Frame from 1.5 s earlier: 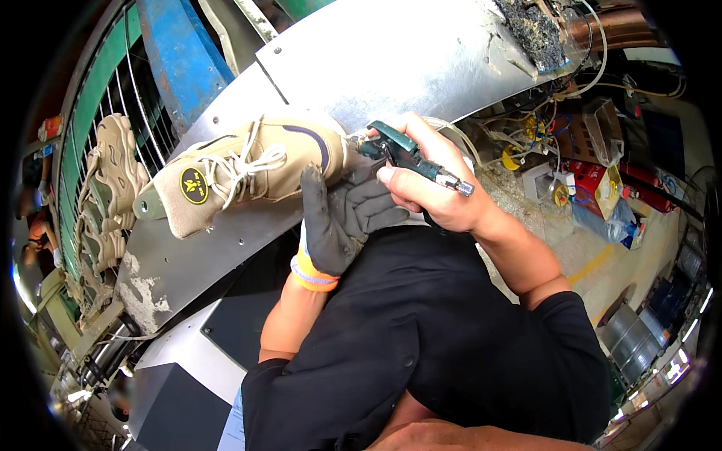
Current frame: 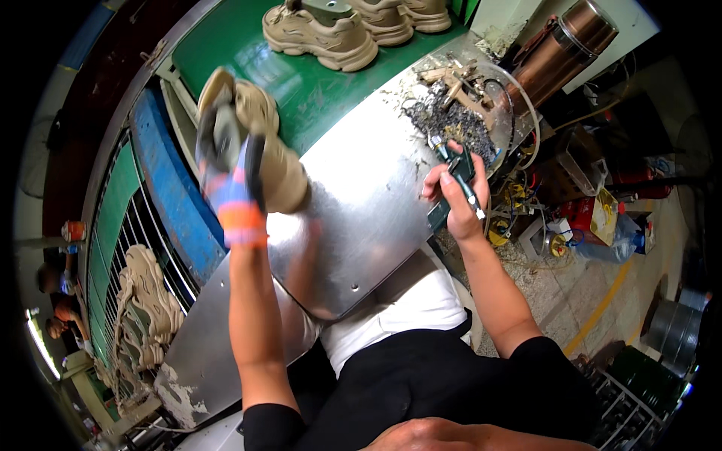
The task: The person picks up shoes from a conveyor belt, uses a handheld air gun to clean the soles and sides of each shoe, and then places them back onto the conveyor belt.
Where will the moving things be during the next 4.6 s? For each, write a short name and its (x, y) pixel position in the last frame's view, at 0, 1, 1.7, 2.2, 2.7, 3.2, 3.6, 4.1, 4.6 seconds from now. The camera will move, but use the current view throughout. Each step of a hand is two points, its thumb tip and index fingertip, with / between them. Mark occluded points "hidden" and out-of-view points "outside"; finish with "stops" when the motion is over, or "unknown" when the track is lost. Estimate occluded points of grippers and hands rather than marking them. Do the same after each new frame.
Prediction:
dark green air gun: (457, 175) (467, 171) (460, 171) (452, 163) (419, 231) (217, 347) (289, 305) (320, 313) (301, 303)
beige sneaker: (255, 141) (278, 63) stops
beige sneaker: (151, 291) (156, 287) (251, 314) (264, 351) (204, 397) (199, 374) (197, 356) (210, 325) (226, 316)
left hand: (256, 137)/(220, 115) (140, 276)/(134, 280) (273, 369)/(262, 353) (272, 341)/(240, 315) (188, 385)/(130, 322) (181, 337)/(123, 292) (162, 322)/(119, 274) (134, 312)/(127, 273) (182, 363)/(187, 341)
right hand: (447, 173)/(451, 146) (458, 157)/(464, 128) (448, 168)/(452, 141) (440, 165)/(447, 138) (408, 234)/(401, 205) (226, 359)/(180, 334) (284, 320)/(259, 286) (318, 325)/(299, 303) (292, 318)/(281, 298)

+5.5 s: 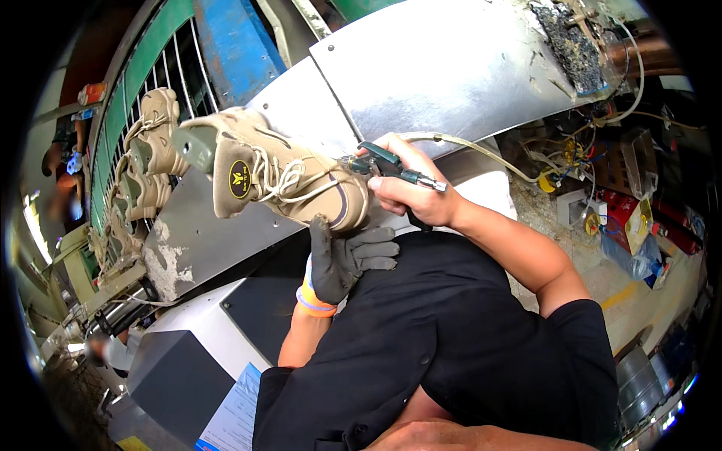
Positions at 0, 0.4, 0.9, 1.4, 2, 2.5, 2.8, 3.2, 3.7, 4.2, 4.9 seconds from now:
dark green air gun: (389, 168) (436, 155) (412, 188) (380, 108) (575, 85) (577, 102) (579, 97) (576, 91) (567, 79) (566, 80) (562, 93)
beige sneaker: (276, 175) (288, 167) (279, 165) (278, 167) outside outside outside stops
beige sneaker: (161, 132) (161, 132) (161, 132) (161, 132) (161, 132) (161, 132) (161, 132) (173, 118) (164, 105) (300, 141) (239, 171)
left hand: (309, 217)/(376, 217) (338, 172)/(418, 177) (343, 146)/(413, 152) (230, 253)/(190, 227) outside unknown
right hand: (374, 183)/(363, 163) (415, 173)/(404, 148) (403, 195)/(403, 156) (364, 117)/(353, 94) (569, 72)/(568, 54) (568, 98)/(577, 83) (573, 89)/(581, 72) (570, 77)/(577, 57) (565, 70)/(566, 50) (561, 72)/(564, 51) (557, 79)/(553, 62)

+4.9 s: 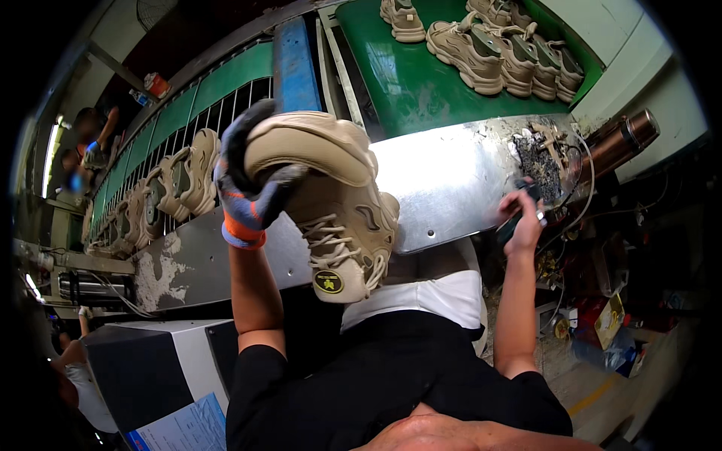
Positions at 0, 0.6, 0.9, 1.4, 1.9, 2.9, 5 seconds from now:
dark green air gun: (526, 203) (392, 159) (413, 199) (400, 244) (383, 231) (386, 248) (525, 183)
beige sneaker: (327, 197) (333, 184) (324, 178) (305, 189) (276, 222) (311, 220) (449, 76)
left hand: (293, 170)/(260, 104) (323, 153)/(290, 79) (296, 135)/(278, 77) (234, 136)/(239, 105) (221, 217)/(226, 200) (306, 268)/(336, 267) (463, 66)/(439, 39)
right hand: (522, 192)/(522, 180) (375, 179)/(366, 123) (398, 212)/(399, 172) (391, 254)/(389, 226) (373, 241)/(372, 219) (373, 255)/(369, 240) (521, 179)/(522, 168)

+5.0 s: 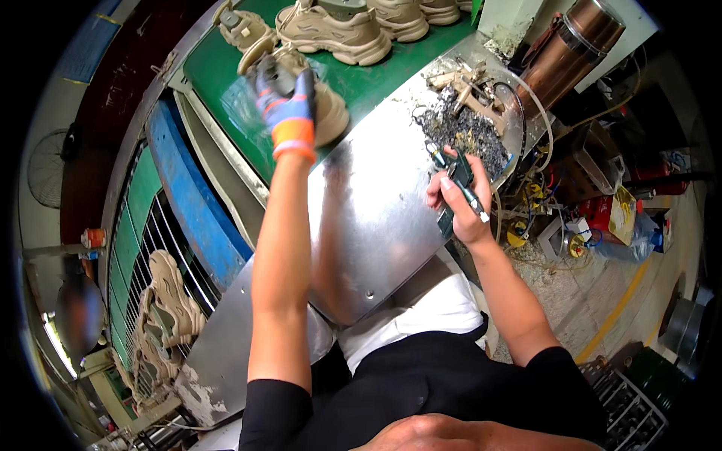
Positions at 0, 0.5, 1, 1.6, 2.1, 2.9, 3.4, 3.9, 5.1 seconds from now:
dark green air gun: (456, 178) (468, 176) (469, 164) (469, 171) (472, 170) (238, 347) (336, 321) (350, 313) (340, 331)
beige sneaker: (299, 96) (303, 67) stops
beige sneaker: (171, 299) (171, 299) (173, 284) (251, 332) (222, 376) (222, 391) (225, 352) (245, 324) (263, 316)
left hand: (309, 70)/(265, 57) (172, 234)/(147, 220) (159, 280)/(155, 280) (310, 340)/(307, 313) (186, 401)/(133, 376) (193, 345)/(148, 297) (164, 333)/(142, 277) (166, 341)/(171, 306) (288, 369)/(325, 350)
right hand: (447, 179)/(445, 155) (455, 175)/(458, 147) (461, 164)/(463, 138) (453, 169)/(453, 143) (461, 162)/(465, 139) (249, 362)/(206, 336) (331, 332)/(312, 310) (346, 328)/(330, 305) (333, 342)/(324, 323)

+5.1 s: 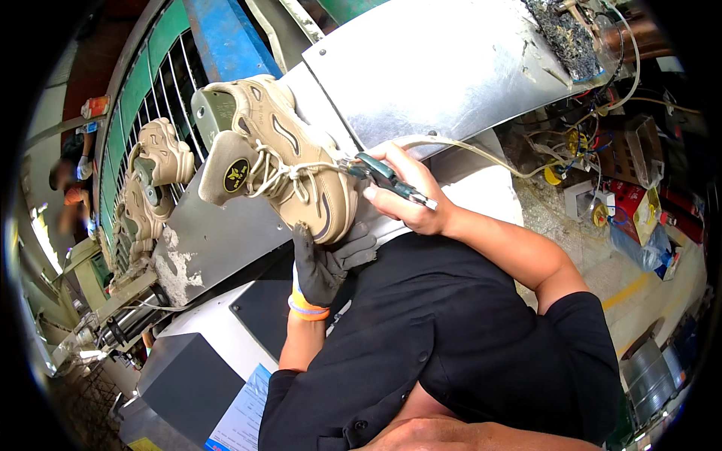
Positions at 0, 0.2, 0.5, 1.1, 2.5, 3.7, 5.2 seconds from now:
dark green air gun: (381, 176) (407, 183) (432, 168) (411, 137) (572, 69) (571, 65) (275, 39)
beige sneaker: (276, 156) (280, 161) (284, 164) (279, 157) outside stops
beige sneaker: (161, 154) (161, 154) (161, 154) (161, 154) (161, 154) (253, 115) (233, 107)
left hand: (293, 226)/(344, 211) (312, 210)/(371, 202) (333, 176)/(399, 170) (368, 133)/(395, 122) outside (251, 183)/(214, 148) (161, 87)/(131, 25)
right hand: (370, 189)/(361, 163) (396, 199)/(387, 175) (414, 187)/(402, 161) (401, 152)/(394, 122) (563, 61)/(564, 43) (564, 56)/(567, 40) (260, 82)/(222, 9)

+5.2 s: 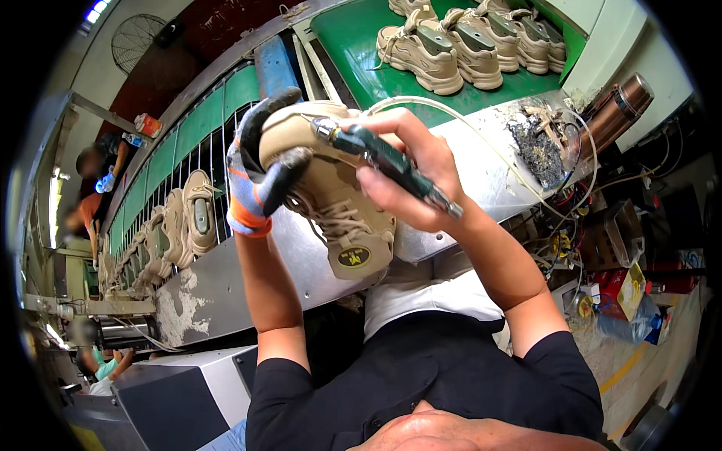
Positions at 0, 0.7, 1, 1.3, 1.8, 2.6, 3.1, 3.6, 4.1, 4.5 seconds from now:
dark green air gun: (384, 159) (410, 225) (413, 228) (381, 227) (372, 238) (444, 251) (427, 256) (489, 206) (513, 206) (405, 190)
beige sneaker: (329, 186) (305, 193) (294, 220) (288, 241) (320, 253) (335, 237) (335, 232) (342, 229) (347, 244) (347, 241)
left hand: (301, 152)/(283, 94) (230, 138)/(253, 116) (215, 198)/(235, 176) (236, 275)/(249, 258) (309, 312)/(338, 305) (366, 256)/(412, 265) (380, 220)/(429, 226) (251, 293)/(247, 244) (317, 313)/(276, 279) (319, 308)/(274, 277)
right hand: (372, 178)/(360, 130) (399, 235)/(391, 210) (403, 238)/(396, 218) (373, 237)/(373, 218) (362, 247)/(362, 227) (433, 261)/(422, 244) (418, 261)/(423, 234) (480, 206)/(475, 188) (504, 197)/(502, 181) (396, 193)/(389, 182)

